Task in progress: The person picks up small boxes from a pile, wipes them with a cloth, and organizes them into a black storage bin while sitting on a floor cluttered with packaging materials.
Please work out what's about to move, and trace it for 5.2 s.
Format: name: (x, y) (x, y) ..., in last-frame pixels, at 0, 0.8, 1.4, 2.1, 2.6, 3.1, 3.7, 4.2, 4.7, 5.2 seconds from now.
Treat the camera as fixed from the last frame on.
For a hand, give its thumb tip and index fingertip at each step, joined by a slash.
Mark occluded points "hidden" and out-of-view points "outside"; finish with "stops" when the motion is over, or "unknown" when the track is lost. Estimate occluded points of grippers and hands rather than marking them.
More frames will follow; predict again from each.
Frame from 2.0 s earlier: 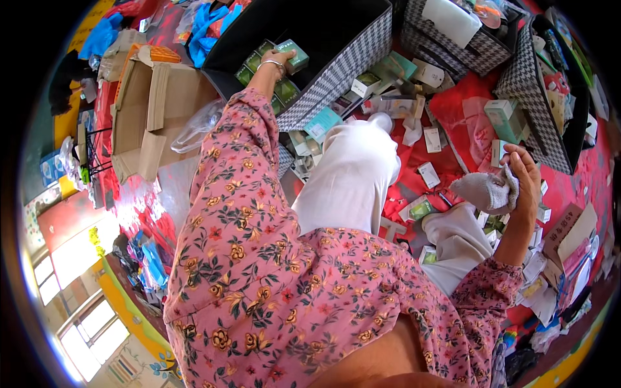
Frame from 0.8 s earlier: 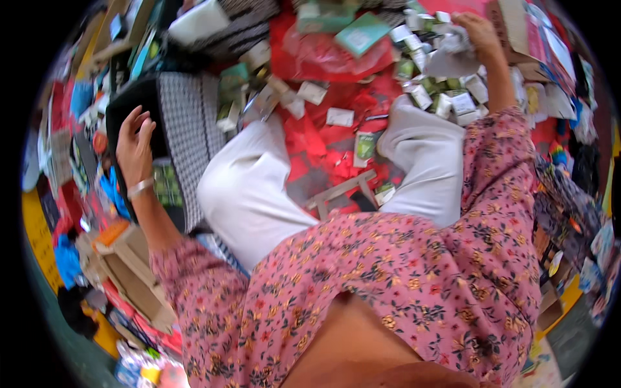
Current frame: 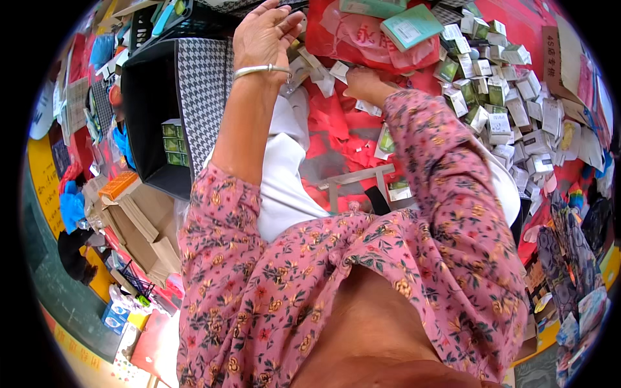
grey wiping cloth: hidden (425, 96) (427, 72) (445, 21) (438, 25) (408, 67) (425, 9) (416, 84) (375, 42) (394, 25)
green and white light bulb box: (342, 72) (382, 46) (355, 14) (386, 33) (370, 20) (388, 24) (406, 52) (385, 16) (398, 70) (385, 41)
left hand: (279, 11)/(274, 4) (278, 3)/outside outside (397, 56)/(391, 12) (394, 58)/outside (389, 72)/outside (395, 95)/(396, 15) (392, 67)/outside (401, 87)/(387, 24) (366, 14)/(391, 20)
right hand: (347, 92)/(352, 79) (393, 77)/(408, 67) (442, 0)/outside outside outside/(440, 2) outside outside (402, 13)/(390, 16) (372, 11)/outside outside

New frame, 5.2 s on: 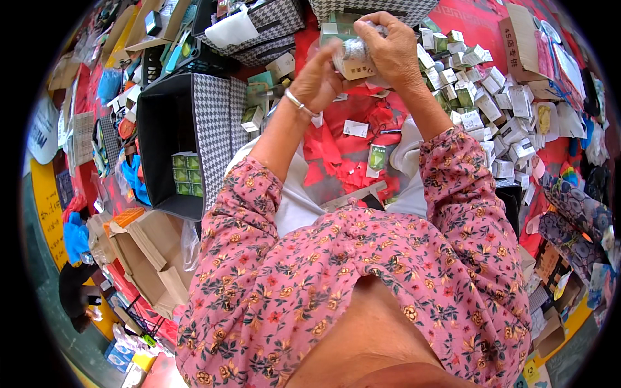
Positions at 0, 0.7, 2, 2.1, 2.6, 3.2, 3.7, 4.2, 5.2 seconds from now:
grey wiping cloth: (359, 48) (391, 83) (366, 87) (373, 89) (381, 94) (375, 98) (396, 79) (408, 137) hidden
green and white light bulb box: (355, 62) (328, 46) (227, 47) (175, 102) (211, 151) (214, 145) hidden hidden hidden
green and white light bulb box: (356, 128) (356, 128) (356, 128) (356, 128) (356, 128) (356, 128) (356, 128) (356, 128) (343, 116)
left hand: (338, 43)/(358, 47) (303, 37)/(320, 31) (206, 58)/(218, 44) (147, 109)/(156, 92) (204, 153)/(207, 160) (212, 149)/(208, 155) (211, 138)/(205, 134) (190, 118)/(183, 105) (327, 65)/(326, 54)
right hand: (355, 27)/(359, 25) (358, 29)/(358, 45) (359, 36)/(360, 34) (364, 36)/(364, 36) (367, 47)/(369, 50) (363, 49)/(364, 54) (397, 32)/(395, 35) (383, 119)/(388, 116) (349, 133)/(355, 122)

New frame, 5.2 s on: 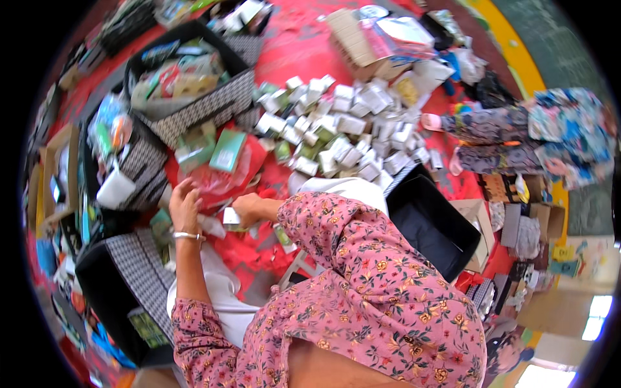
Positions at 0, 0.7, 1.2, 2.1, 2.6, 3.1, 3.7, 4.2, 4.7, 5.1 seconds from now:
grey wiping cloth: hidden (246, 199) (246, 204) (245, 134) (245, 156) (241, 147) (228, 190) (203, 172) (232, 183) (230, 188)
green and white light bulb box: (233, 218) (212, 159) (212, 166) (213, 172) (187, 171) (191, 171) (200, 163) (223, 184) (207, 174) (200, 175)
left hand: (194, 189)/(190, 178) (186, 167)/(203, 157) (228, 192)/(195, 153) (228, 198)/(205, 164) (184, 179)/(191, 161) (178, 180)/(199, 159) (196, 184)/(186, 157) (229, 195)/(216, 168) (214, 187)/(199, 163) (201, 198)/(205, 167)
right hand: (244, 230)/(245, 217) (216, 169)/(222, 172) (217, 167)/(220, 175) (235, 106)/(237, 103) (227, 128)/(230, 131) (222, 136)/(225, 123) (207, 176)/(208, 156) (200, 157)/(204, 143) (205, 162)/(207, 154) (205, 146)/(203, 154)

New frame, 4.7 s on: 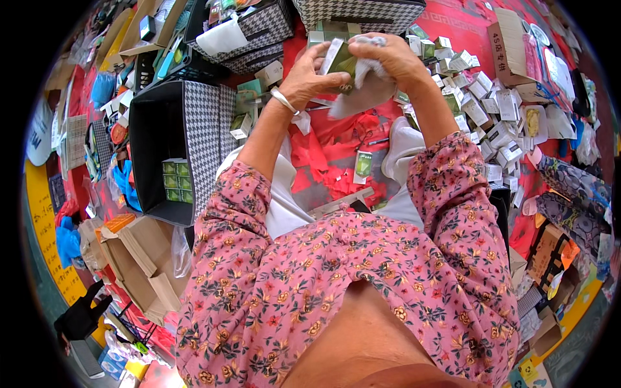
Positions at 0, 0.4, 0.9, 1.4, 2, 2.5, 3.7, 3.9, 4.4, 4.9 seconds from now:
grey wiping cloth: (367, 85) (364, 88) (339, 45) (343, 64) (380, 56) (379, 94) (376, 80) (372, 102) (360, 74) (348, 89)
green and white light bulb box: (340, 64) (334, 60) (300, 69) (321, 56) (347, 80) (328, 59) (330, 55) (344, 54) (347, 37) (176, 73)
left hand: (346, 78)/(336, 50) (333, 78)/(346, 55) (314, 77)/(342, 58) (347, 99)/(343, 63) (345, 104)/(349, 58) (318, 50)/(340, 56) (316, 53)/(340, 51) (333, 53)/(340, 53) (325, 51)/(292, 33) (151, 97)/(153, 96)
right hand: (354, 49)/(352, 45) (362, 35)/(353, 42) (336, 40)/(347, 37) (344, 39)/(352, 34) (372, 34)/(383, 28) (352, 75)/(352, 34) (353, 61)/(352, 43) (345, 73)/(351, 57) (340, 61)/(360, 41) (325, 53)/(336, 48)

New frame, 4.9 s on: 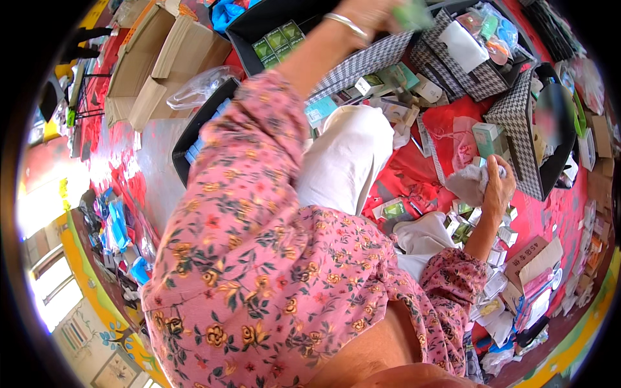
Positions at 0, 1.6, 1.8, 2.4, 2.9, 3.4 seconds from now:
grey wiping cloth: (470, 182) (450, 205) (448, 202) (489, 224) (491, 233) hidden
green and white light bulb box: (411, 16) (296, 22) (295, 28) stops
left hand: (405, 9)/(399, 6) (288, 18)/(282, 13) (316, 36)/(319, 21) (410, 32)/(419, 6) (478, 151)/(480, 141) (486, 157)/(485, 152)
right hand: (491, 157)/(493, 158) (467, 180)/(465, 183) (466, 179)/(463, 181) (507, 210)/(508, 203) (518, 233)/(517, 234) (441, 231)/(445, 233)

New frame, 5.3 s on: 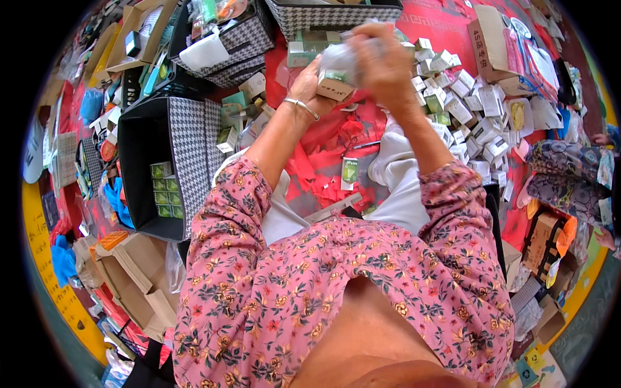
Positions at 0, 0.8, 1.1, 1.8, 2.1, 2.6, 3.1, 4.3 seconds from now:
grey wiping cloth: (353, 58) (389, 52) (341, 78) (374, 51) (340, 50) (344, 107) (374, 63) (350, 92)
green and white light bulb box: (336, 78) (359, 72) (359, 95) (341, 56) (335, 69) (318, 57) (331, 60) (295, 72)
left hand: (316, 56)/(339, 57) (352, 98)/(355, 53) (353, 112)/(356, 68) (321, 72)/(352, 53) (306, 51)/(340, 53) (292, 50)/(313, 44) (314, 48)/(332, 55) (321, 46)/(326, 52)
right hand: (347, 48)/(351, 42) (404, 19)/(399, 18) (341, 52)/(342, 46) (382, 24)/(375, 27) (347, 36)/(352, 35) (323, 64)/(341, 58) (374, 24)/(374, 31) (346, 69)/(338, 45)

